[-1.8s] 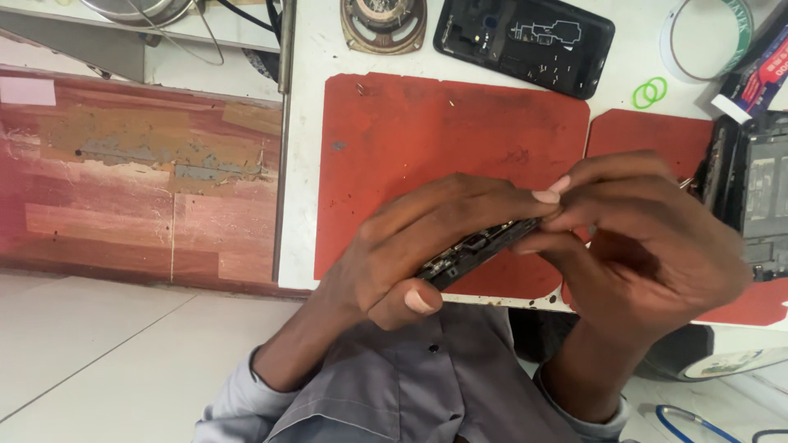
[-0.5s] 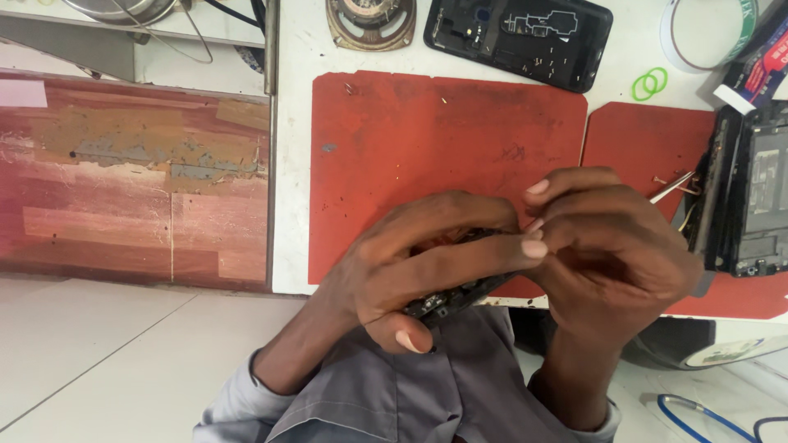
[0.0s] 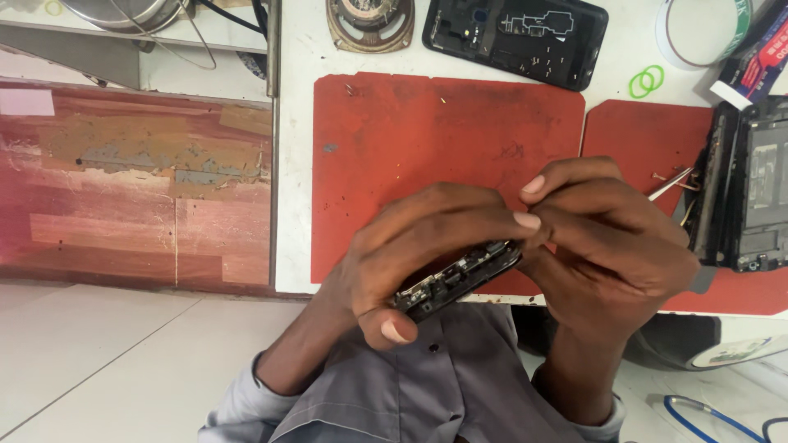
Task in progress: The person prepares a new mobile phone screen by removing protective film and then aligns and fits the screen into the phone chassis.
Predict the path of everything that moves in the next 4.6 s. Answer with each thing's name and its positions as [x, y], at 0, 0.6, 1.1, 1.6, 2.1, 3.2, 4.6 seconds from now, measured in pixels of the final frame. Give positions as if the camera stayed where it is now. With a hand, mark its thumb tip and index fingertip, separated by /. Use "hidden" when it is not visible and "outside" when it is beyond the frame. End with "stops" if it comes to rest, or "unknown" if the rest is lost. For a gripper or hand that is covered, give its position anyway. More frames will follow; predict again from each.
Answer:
opened smartphone with Crown LCD screen: [456, 273] [458, 282] [373, 178] [384, 161] [393, 164] stops
left hand: [398, 324]/[509, 223] [412, 353]/[500, 224] [222, 138]/[366, 125] [251, 108]/[371, 79] [259, 110]/[382, 88] [289, 106]/[384, 78] [261, 125]/[377, 108]
right hand: [506, 227]/[533, 215] [508, 244]/[526, 232] [522, 247]/[510, 183] [486, 250]/[474, 194] [492, 247]/[472, 207] [469, 259]/[452, 236] [481, 264]/[463, 258]

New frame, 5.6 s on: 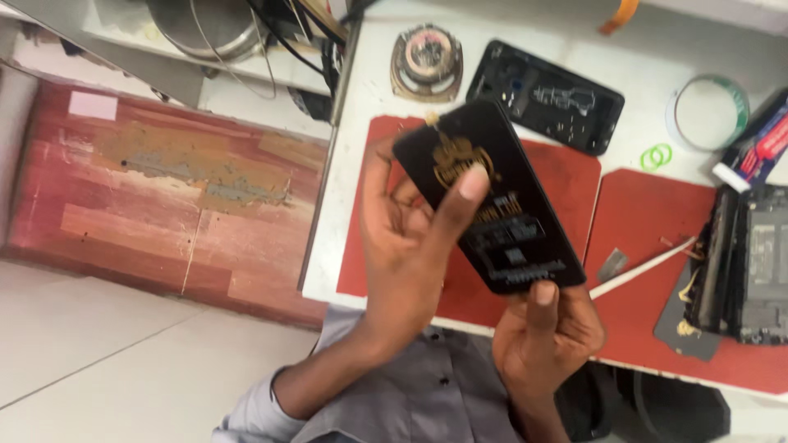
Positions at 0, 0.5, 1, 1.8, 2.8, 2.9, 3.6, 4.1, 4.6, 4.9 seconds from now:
opened smartphone with Crown LCD screen: [490, 197] [493, 207] [418, 222] [415, 221] [404, 218] [402, 216] [400, 214] [412, 212] [422, 232] [440, 242]
left hand: [474, 180]/[442, 140] [467, 185]/[449, 117] [415, 187]/[439, 117] [416, 183]/[440, 119] [392, 172]/[415, 115] [391, 172]/[413, 115] [392, 166]/[405, 120] [391, 170]/[445, 130] [346, 221]/[443, 108] [390, 259]/[465, 111]
right hand: [549, 285]/[536, 257] [522, 291]/[536, 266] [488, 310]/[519, 299] [456, 314]/[475, 296] [465, 297]/[497, 280] [463, 289]/[483, 279] [465, 282]/[469, 279] [465, 298]/[487, 288] [494, 317]/[526, 293] [460, 276]/[479, 264]

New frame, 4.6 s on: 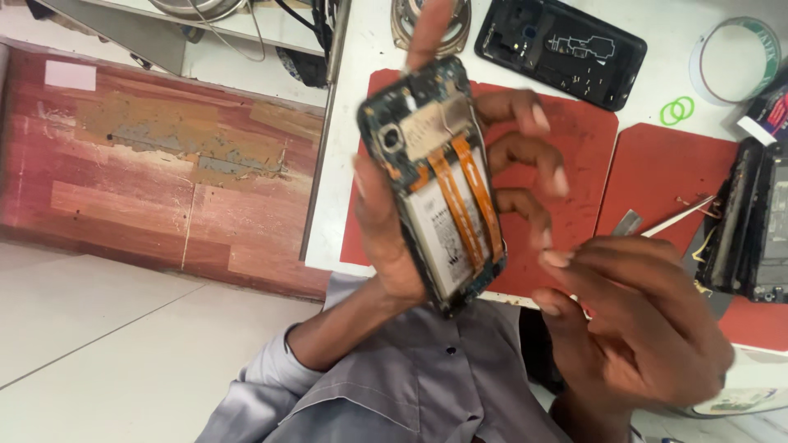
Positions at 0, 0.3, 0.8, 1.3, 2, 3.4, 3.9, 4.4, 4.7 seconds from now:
opened smartphone with Crown LCD screen: [435, 187] [454, 199] [464, 203] [477, 209] [487, 216] [498, 196] [498, 198] [497, 187] [498, 187]
left hand: [350, 173]/[455, 45] [405, 213]/[480, 48] [414, 241]/[499, 57] [416, 240]/[515, 76] [464, 157]/[526, 95] [492, 168]/[500, 102] [501, 175]/[500, 106] [525, 177]/[468, 85] [531, 172]/[475, 90]
right hand: [510, 280]/[547, 254] [474, 237]/[498, 222] [472, 231]/[490, 211] [495, 222]/[511, 207] [505, 237]/[527, 196] [516, 228]/[533, 195] [519, 231]/[539, 193] [522, 231]/[538, 206] [522, 236]/[538, 211]

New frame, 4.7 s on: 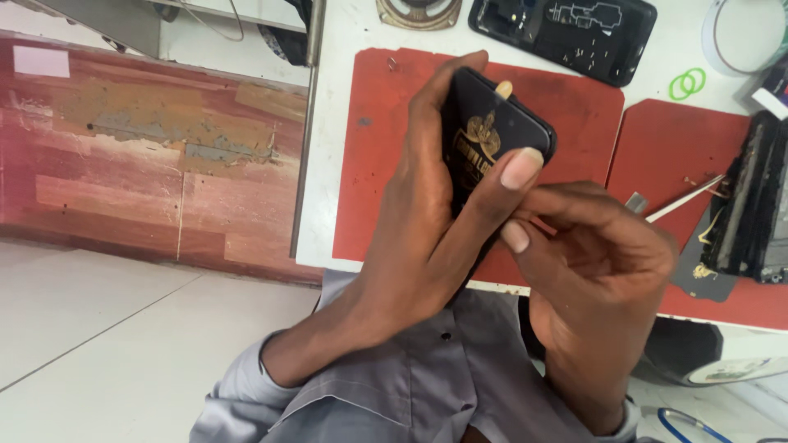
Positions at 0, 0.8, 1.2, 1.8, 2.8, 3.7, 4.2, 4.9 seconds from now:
opened smartphone with Crown LCD screen: [486, 178] [482, 181] [483, 180] [482, 182] [479, 179] [474, 181] [472, 182] [460, 169]
left hand: [519, 165]/[458, 71] [519, 168]/[469, 93] [524, 166]/[466, 91] [526, 169]/[465, 92] [520, 165]/[461, 90] [516, 163]/[459, 85] [514, 162]/[458, 86] [481, 125]/[439, 84]
right hand: [513, 229]/[529, 202] [512, 237]/[532, 203] [512, 234]/[532, 202] [512, 236]/[532, 203] [508, 233]/[527, 196] [505, 233]/[524, 196] [507, 233]/[523, 195] [502, 234]/[514, 165]

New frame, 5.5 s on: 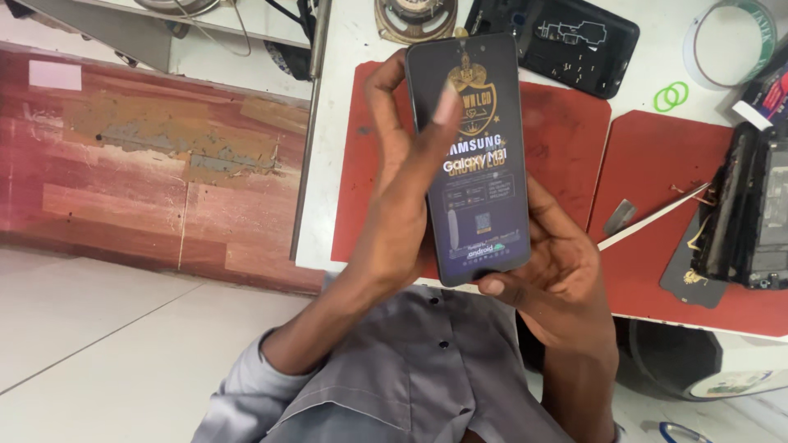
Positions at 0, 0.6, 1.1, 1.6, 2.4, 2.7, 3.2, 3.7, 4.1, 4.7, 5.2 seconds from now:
opened smartphone with Crown LCD screen: [469, 160] [438, 141] [433, 144] [429, 140] [459, 157] [452, 154] [440, 150] [501, 199] [519, 217] [514, 216] [459, 142]
left hand: [438, 109]/[429, 63] [328, 89]/[492, 113] [323, 97]/[486, 122] [360, 100]/[480, 115] [471, 120]/[476, 97] [475, 119]/[476, 95] [478, 121]/[476, 113] [552, 188]/[515, 39] [563, 217]/[540, 62] [545, 193]/[556, 61] [467, 70]/[484, 91]
right hand: [486, 277]/[508, 172] [493, 254]/[495, 214] [492, 264]/[494, 228] [493, 238]/[491, 198] [509, 245]/[507, 193] [500, 244]/[491, 201] [509, 256]/[498, 206] [542, 298]/[539, 237] [545, 309]/[540, 239] [538, 310]/[541, 248] [507, 280]/[514, 232]

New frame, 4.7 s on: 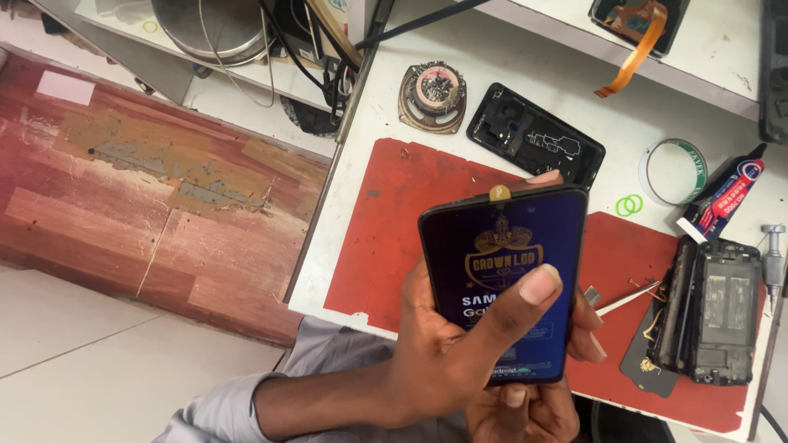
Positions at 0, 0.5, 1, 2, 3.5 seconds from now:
opened smartphone with Crown LCD screen: [507, 289] [468, 223] [464, 223] [469, 220] [457, 215]
left hand: [541, 273]/[548, 180] [487, 177]/[492, 189] [486, 190]/[501, 203] [505, 192]/[512, 213] [413, 182]/[496, 218]
right hand: [521, 378]/[524, 323] [497, 346]/[504, 304] [504, 342]/[496, 309] [515, 327]/[497, 313] [497, 331]/[489, 304]

